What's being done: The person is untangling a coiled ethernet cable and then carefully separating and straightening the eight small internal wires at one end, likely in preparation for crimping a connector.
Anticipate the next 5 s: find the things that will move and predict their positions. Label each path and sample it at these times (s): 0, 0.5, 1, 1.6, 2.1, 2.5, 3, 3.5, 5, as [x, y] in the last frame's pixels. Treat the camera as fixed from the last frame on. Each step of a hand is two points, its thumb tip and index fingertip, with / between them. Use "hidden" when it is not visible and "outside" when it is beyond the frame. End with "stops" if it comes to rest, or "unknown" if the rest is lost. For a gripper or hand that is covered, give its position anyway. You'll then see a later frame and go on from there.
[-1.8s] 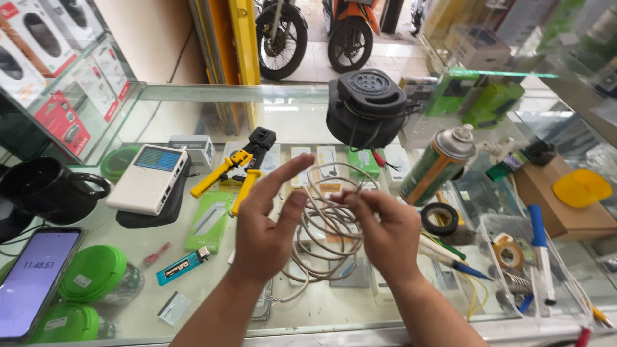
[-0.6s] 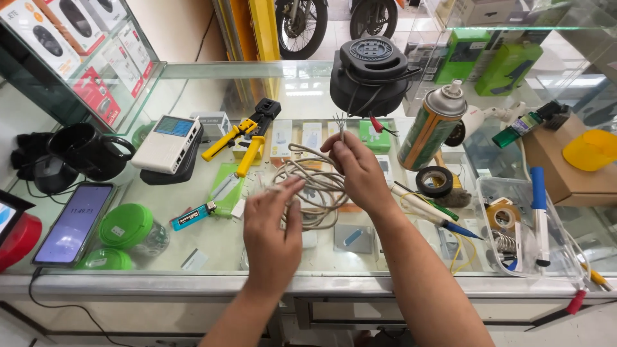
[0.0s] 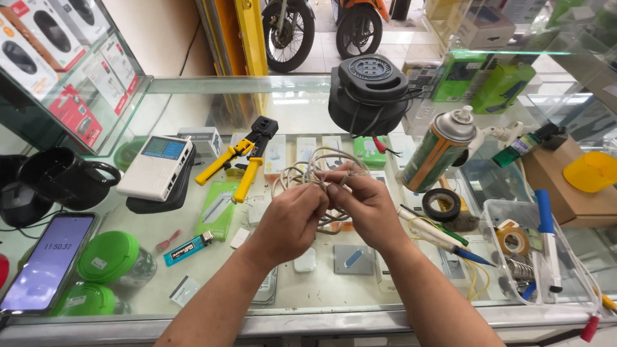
coiled grey ethernet cable: [320, 189] [311, 190] [308, 191] [311, 199] stops
left hand: [323, 205]/[321, 215] [317, 212]/[307, 192] [324, 208]/[327, 200] [321, 210]/[325, 209] [321, 211]/[324, 214] [324, 210]/[323, 211] [321, 207]/[327, 212] [321, 211]/[323, 212] [324, 214]/[331, 218]
right hand: [329, 187]/[319, 181] [319, 200]/[316, 199] [338, 191]/[337, 194] [342, 195]/[334, 199] [344, 195]/[337, 204] [351, 186]/[349, 199] [343, 191]/[342, 186] [342, 189]/[340, 193] [324, 208]/[323, 192]

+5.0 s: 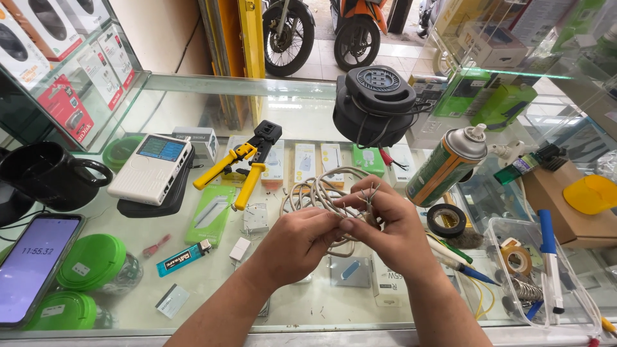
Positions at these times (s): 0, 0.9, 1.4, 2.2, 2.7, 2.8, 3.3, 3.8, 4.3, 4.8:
coiled grey ethernet cable: [329, 208] [329, 210] [329, 207] [339, 213] [338, 223] [336, 223] [338, 224] [344, 220] [342, 223] [341, 225]
left hand: [341, 227]/[347, 231] [340, 223]/[350, 227] [338, 220]/[348, 221] [352, 221]/[331, 199] [321, 205]/[317, 198] [322, 206]/[319, 198] [309, 200]/[319, 198] [301, 200]/[315, 202] [312, 216]/[319, 216] [314, 223]/[320, 214]
right hand: [343, 221]/[340, 204] [344, 218]/[341, 202] [350, 205]/[350, 207] [345, 199]/[339, 204] [341, 205]/[338, 203] [340, 204]/[337, 203] [339, 207]/[337, 208] [335, 216]/[322, 210] [331, 235]/[321, 232] [330, 233]/[321, 230]

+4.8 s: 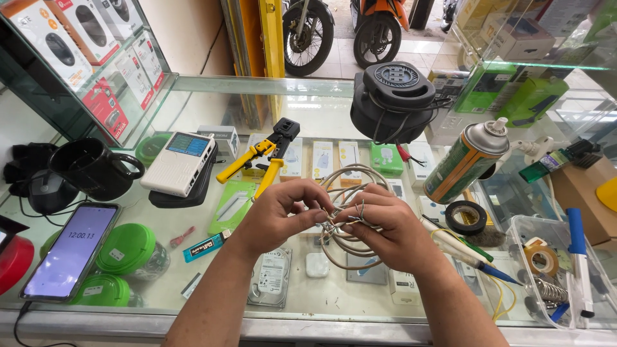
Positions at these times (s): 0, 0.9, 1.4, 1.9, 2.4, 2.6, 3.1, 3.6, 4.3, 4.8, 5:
coiled grey ethernet cable: [353, 216] [358, 213] [357, 216] [356, 217] [344, 209] [344, 212] [331, 217] [339, 214] stops
left hand: [326, 214]/[332, 205] [319, 193]/[319, 190] [333, 199]/[334, 189] [333, 198]/[339, 197] [238, 158]/[248, 156] [255, 216]/[261, 215] [245, 289]/[243, 290] [321, 201]/[324, 196] [321, 210]/[326, 208] [323, 213]/[330, 220] [321, 212]/[329, 216]
right hand: [341, 224]/[333, 221] [363, 195]/[360, 190] [358, 196]/[357, 190] [357, 197]/[354, 191] [327, 234]/[340, 237] [327, 229]/[345, 238] [335, 215]/[331, 215] [341, 199]/[339, 198] [341, 209]/[344, 211] stops

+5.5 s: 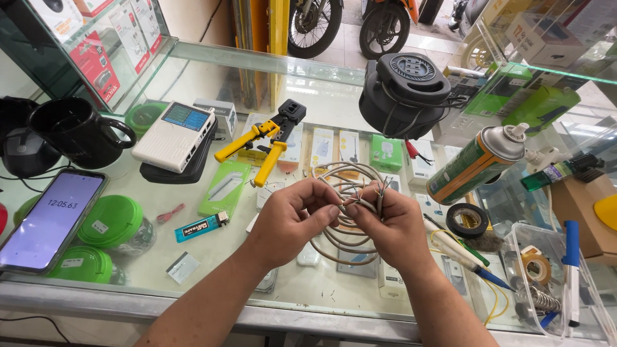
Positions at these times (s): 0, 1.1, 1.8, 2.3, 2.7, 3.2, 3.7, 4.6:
coiled grey ethernet cable: [348, 213] [339, 224] [340, 227] [346, 217] stops
right hand: [350, 206]/[350, 206] [353, 219]/[352, 219] [349, 226]/[358, 233] [348, 214]/[350, 211] [353, 208]/[352, 209] [343, 213]/[347, 220] [350, 211]/[353, 220] [351, 208]/[356, 218]

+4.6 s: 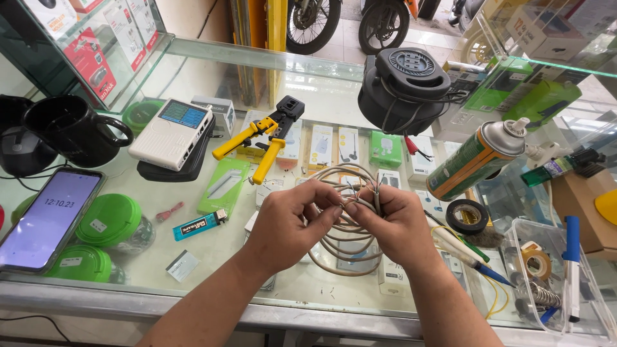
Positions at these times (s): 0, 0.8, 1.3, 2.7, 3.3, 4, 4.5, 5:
left hand: [335, 209]/[341, 204] [330, 197]/[333, 188] [332, 197]/[336, 197] [334, 211]/[338, 215] [332, 208]/[336, 215] [332, 211]/[336, 207] [329, 210]/[337, 207] [334, 203]/[339, 197]
right hand: [349, 205]/[354, 215] [357, 199]/[352, 199] [349, 207]/[348, 207] [348, 217]/[352, 225] [349, 218]/[354, 226] [349, 209]/[355, 217] [346, 212]/[350, 220] [349, 208]/[352, 215]

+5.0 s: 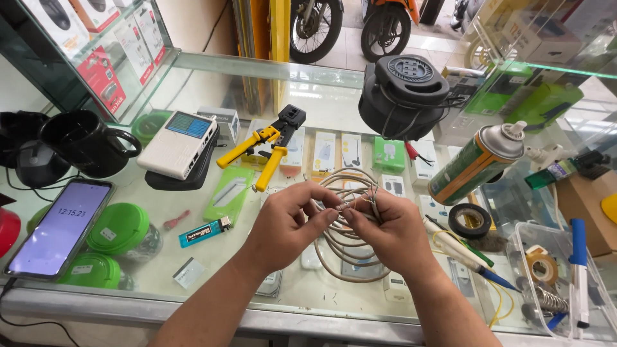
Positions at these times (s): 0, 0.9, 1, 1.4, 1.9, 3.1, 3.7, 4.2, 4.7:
coiled grey ethernet cable: [351, 224] [351, 224] [350, 224] [349, 224] [365, 210] [372, 221] [371, 224] [368, 231] [376, 229]
left hand: [335, 209]/[339, 204] [335, 207]/[336, 205] [335, 206]/[336, 207] [337, 204]/[335, 205] [361, 158]/[367, 155] [364, 194]/[371, 195] [362, 195]/[372, 197] [361, 201]/[371, 202] [352, 195]/[361, 199]
right hand: [350, 215]/[354, 222] [351, 212]/[354, 220] [352, 209]/[353, 217] [348, 207]/[349, 213] [389, 180]/[385, 179] [377, 203]/[381, 213] [382, 197]/[378, 206] [381, 205]/[376, 213] [368, 205]/[387, 222]

